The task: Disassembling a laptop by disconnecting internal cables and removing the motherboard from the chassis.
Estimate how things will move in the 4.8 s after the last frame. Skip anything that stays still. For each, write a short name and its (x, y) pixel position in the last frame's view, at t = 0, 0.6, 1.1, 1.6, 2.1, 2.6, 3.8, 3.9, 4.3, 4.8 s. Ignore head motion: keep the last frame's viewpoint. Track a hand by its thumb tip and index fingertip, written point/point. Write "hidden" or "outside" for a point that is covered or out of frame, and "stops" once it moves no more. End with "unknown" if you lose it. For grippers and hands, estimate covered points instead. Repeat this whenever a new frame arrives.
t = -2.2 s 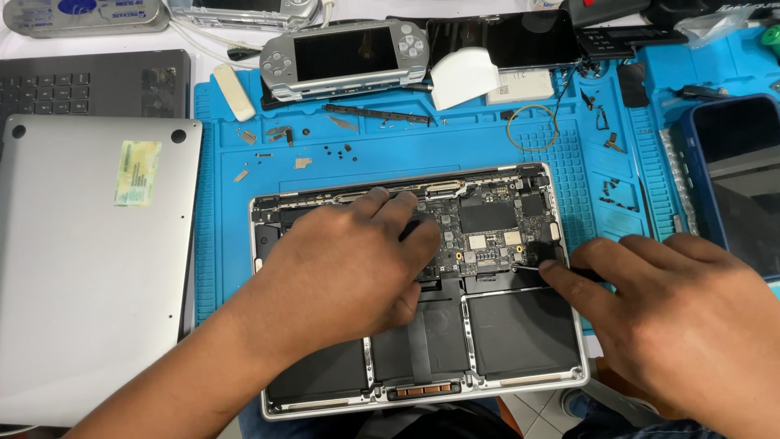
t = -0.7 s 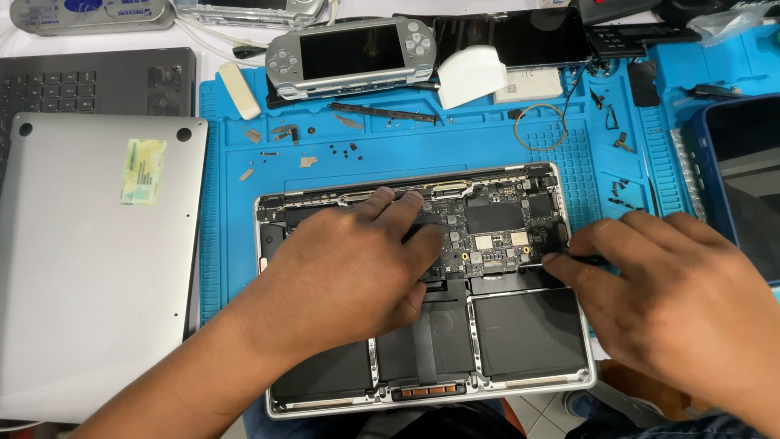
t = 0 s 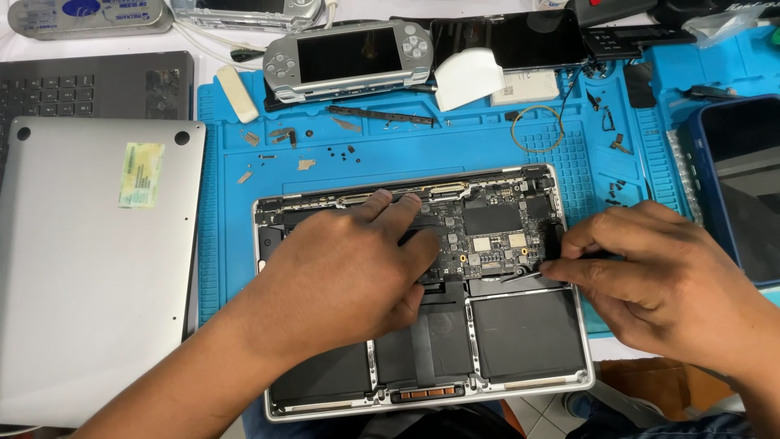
thin metal pry tool with black handle: (573, 260) (588, 271) (579, 261) (576, 262) (574, 264) (574, 268) (647, 240) (663, 241) (607, 217) (602, 198)
left hand: (405, 281)/(415, 255) (405, 281)/(415, 255) (405, 283)/(413, 254) (407, 282)/(412, 254) (408, 281)/(413, 252) (410, 281)/(414, 255) (403, 308)/(414, 247) (408, 315)/(406, 250) (404, 308)/(403, 247) (282, 282)/(282, 238)
right hand: (584, 278)/(549, 271) (591, 283)/(562, 271) (565, 281)/(537, 268) (564, 282)/(534, 267) (563, 286)/(543, 276) (564, 282)/(542, 275) (644, 248)/(623, 207) (632, 242)/(617, 216) (572, 221)/(567, 211) (534, 234)/(572, 206)

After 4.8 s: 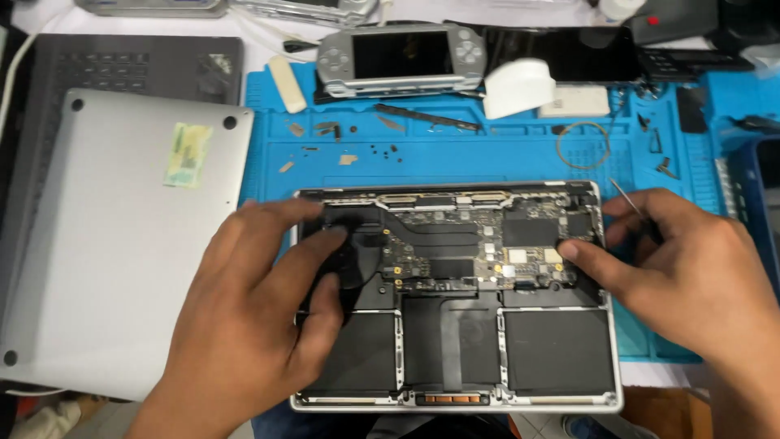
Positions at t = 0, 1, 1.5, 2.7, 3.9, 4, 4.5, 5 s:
thin metal pry tool with black handle: (646, 222) (644, 216) (635, 217) (637, 228) (425, 213) (403, 191) (453, 363) (386, 358)
left hand: (332, 277)/(335, 232) (326, 282)/(329, 228) (334, 276)/(326, 213) (381, 334)/(382, 272) (408, 381)/(399, 289) (381, 379)/(401, 287) (334, 221)/(367, 232) (373, 261)/(414, 234)
right hand: (571, 251)/(611, 227) (563, 241)/(618, 208) (554, 235)/(621, 214) (556, 251)/(619, 200) (452, 192)/(425, 200) (429, 189)/(400, 180) (473, 380)/(459, 376) (365, 399)/(371, 358)

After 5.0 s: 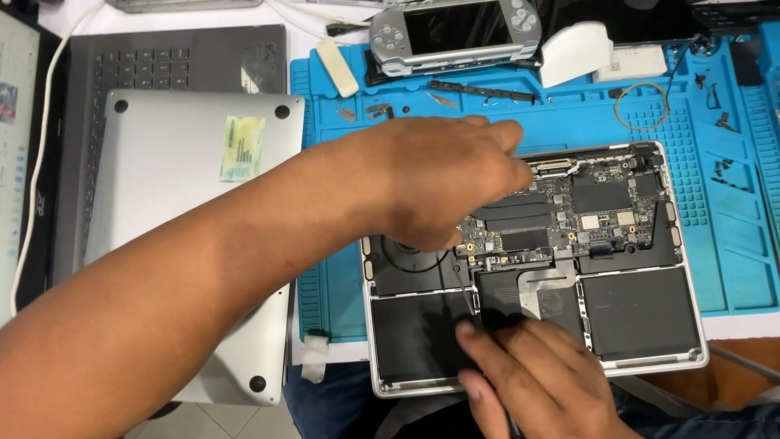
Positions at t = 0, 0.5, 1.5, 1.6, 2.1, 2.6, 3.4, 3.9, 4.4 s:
thin metal pry tool with black handle: (480, 329) (482, 336) (477, 311) (477, 311) (475, 304) stops
left hand: (442, 236)/(482, 205) (482, 224)/(559, 191) (494, 255)/(570, 172) (490, 259)/(571, 173) (500, 270)/(581, 163) (502, 280)/(589, 164) (496, 286)/(585, 168) stops
right hand: (466, 371)/(464, 331) (474, 354)/(471, 342) (473, 344)/(467, 318) (474, 344)/(469, 321) (475, 344)/(470, 319) (468, 333)/(459, 299) (463, 334)/(456, 300) (464, 332)/(457, 300) (475, 341)/(456, 301)

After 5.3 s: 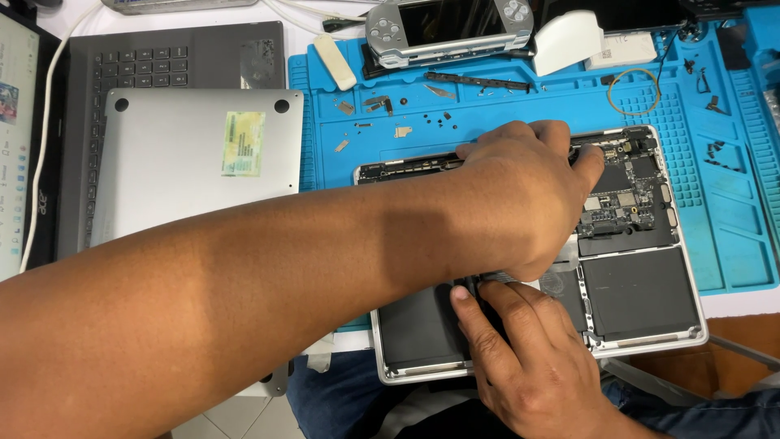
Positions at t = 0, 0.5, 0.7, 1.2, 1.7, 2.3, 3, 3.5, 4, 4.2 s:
thin metal pry tool with black handle: (477, 293) (473, 300) (473, 309) (539, 323) (553, 331) (703, 302) (606, 285) (583, 287) (580, 284) (630, 208)
left hand: (498, 280)/(582, 159) (505, 275)/(581, 160) (507, 273)/(586, 158) (509, 252)/(592, 153) (506, 236)/(592, 139) (455, 205)/(489, 190) (464, 248)/(441, 251) (460, 246)/(446, 265) (456, 262)/(461, 251) (466, 275)/(455, 260)
right hand: (487, 326)/(461, 289) (484, 332)/(454, 297) (482, 342)/(457, 309) (549, 353)/(526, 318) (556, 351)/(542, 322) outside/(718, 302) (640, 309)/(622, 271) (590, 294)/(569, 271) (597, 295)/(577, 273) (670, 234)/(644, 192)

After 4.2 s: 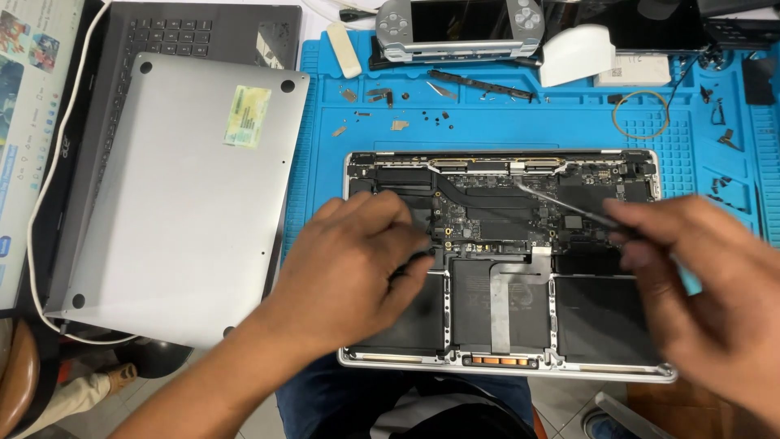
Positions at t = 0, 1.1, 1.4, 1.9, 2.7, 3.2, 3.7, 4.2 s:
thin metal pry tool with black handle: (597, 219) (553, 193) (608, 195) (624, 201) (669, 267) (661, 263) (660, 250) (661, 251)
left hand: (426, 263)/(419, 247) (438, 256)/(441, 198) (440, 252)/(443, 206) (460, 242)/(426, 226) (462, 244)/(503, 188) (460, 236)/(503, 187) stops
right hand: (632, 251)/(612, 205) (561, 210)/(550, 196) (601, 210)/(592, 202) (622, 263)/(598, 209) (694, 285)/(662, 264) (660, 284)/(633, 254) (648, 273)/(639, 265) (651, 274)/(630, 262)

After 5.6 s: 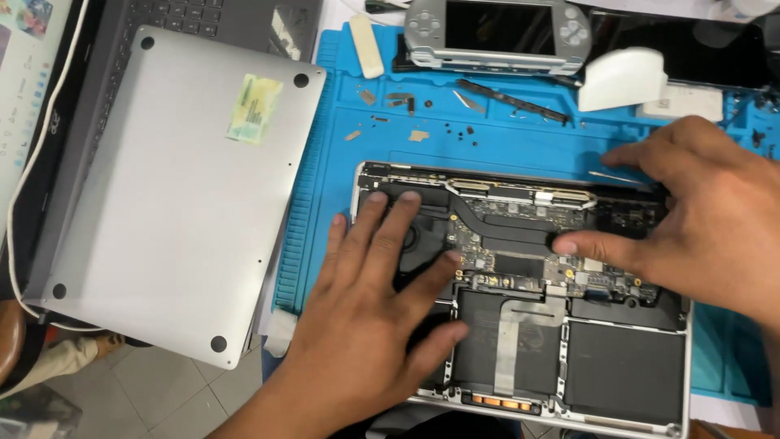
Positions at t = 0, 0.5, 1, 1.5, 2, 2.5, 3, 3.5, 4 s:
thin metal pry tool with black handle: (652, 185) (641, 186) (634, 192) (668, 191) (656, 191) (661, 193) (659, 203) (652, 202) (647, 200)
left hand: (464, 328)/(458, 257) (464, 319)/(456, 252) (437, 288)/(428, 240) (388, 255)/(390, 236) (392, 258)/(393, 228) (369, 259)/(360, 214) (372, 253)/(375, 186) (362, 251)/(378, 205) (342, 217)/(362, 197)
right hand: (563, 252)/(611, 156) (558, 245)/(598, 180) (555, 253)/(600, 174) (605, 253)/(629, 166) (567, 254)/(616, 185) (596, 249)/(631, 181) (598, 250)/(629, 182) (591, 248)/(625, 181) (600, 246)/(636, 194)

